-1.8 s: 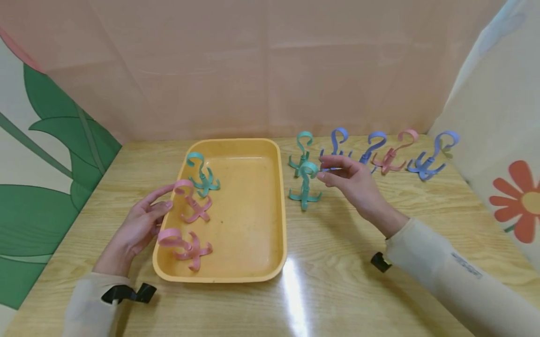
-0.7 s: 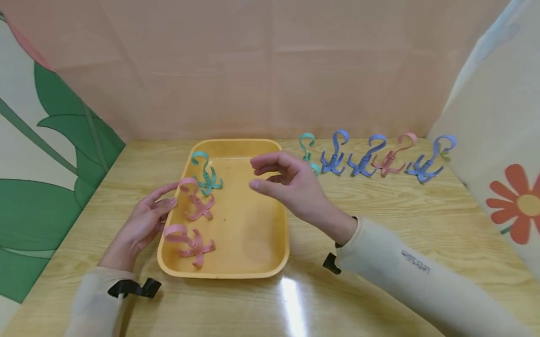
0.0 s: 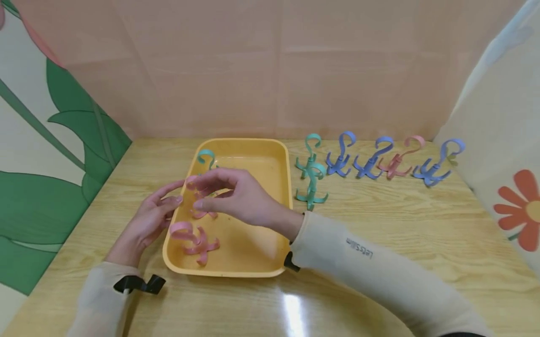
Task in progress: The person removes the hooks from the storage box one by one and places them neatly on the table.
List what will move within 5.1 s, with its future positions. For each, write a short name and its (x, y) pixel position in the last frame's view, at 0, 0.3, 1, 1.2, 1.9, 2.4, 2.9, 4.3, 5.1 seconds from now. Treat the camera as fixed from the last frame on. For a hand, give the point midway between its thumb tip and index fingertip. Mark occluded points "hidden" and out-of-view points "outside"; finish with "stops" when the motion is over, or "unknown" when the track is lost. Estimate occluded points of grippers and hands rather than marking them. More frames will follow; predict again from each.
pink plastic hook: (197, 242) (197, 242) (197, 242) (198, 242) (199, 241) (200, 240) (216, 233) (296, 209) (330, 212)
right hand: (204, 194) (194, 204) (186, 219) (187, 227) (189, 229) (191, 226) (213, 217) (313, 192) (350, 195)

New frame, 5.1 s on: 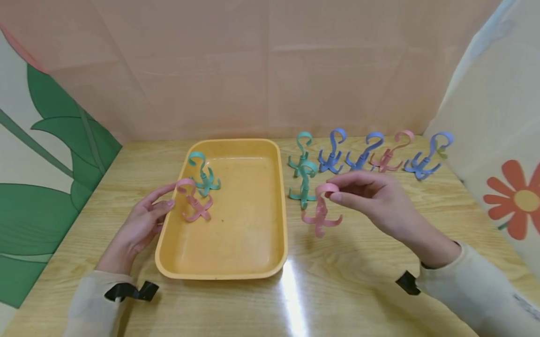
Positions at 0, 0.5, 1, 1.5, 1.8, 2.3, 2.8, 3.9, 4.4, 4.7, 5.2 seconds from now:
pink plastic hook: (321, 210) (337, 201) (347, 186) (344, 184) stops
right hand: (340, 192) (355, 183) (365, 168) (360, 166) (356, 166) (357, 165) (360, 162) (298, 163) (244, 171) (223, 172) (198, 175)

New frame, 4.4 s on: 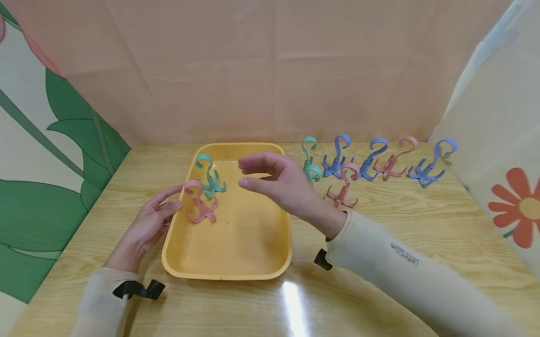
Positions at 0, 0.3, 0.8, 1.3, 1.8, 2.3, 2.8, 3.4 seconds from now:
pink plastic hook: (200, 203) (200, 203) (200, 203) (200, 203) (200, 204) (204, 207) (213, 207) hidden
right hand: (250, 173) (231, 173) (205, 176) (201, 183) (200, 187) (200, 189) (207, 188) unknown

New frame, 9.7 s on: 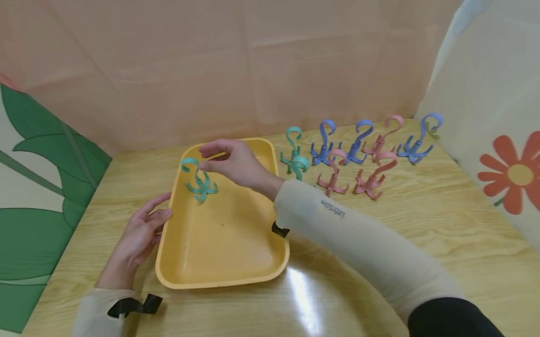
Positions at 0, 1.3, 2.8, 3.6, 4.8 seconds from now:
teal plastic hook: (199, 181) (200, 181) (234, 184) (316, 189) (411, 193)
right hand: (208, 159) (199, 164) (238, 167) (340, 172) (442, 178)

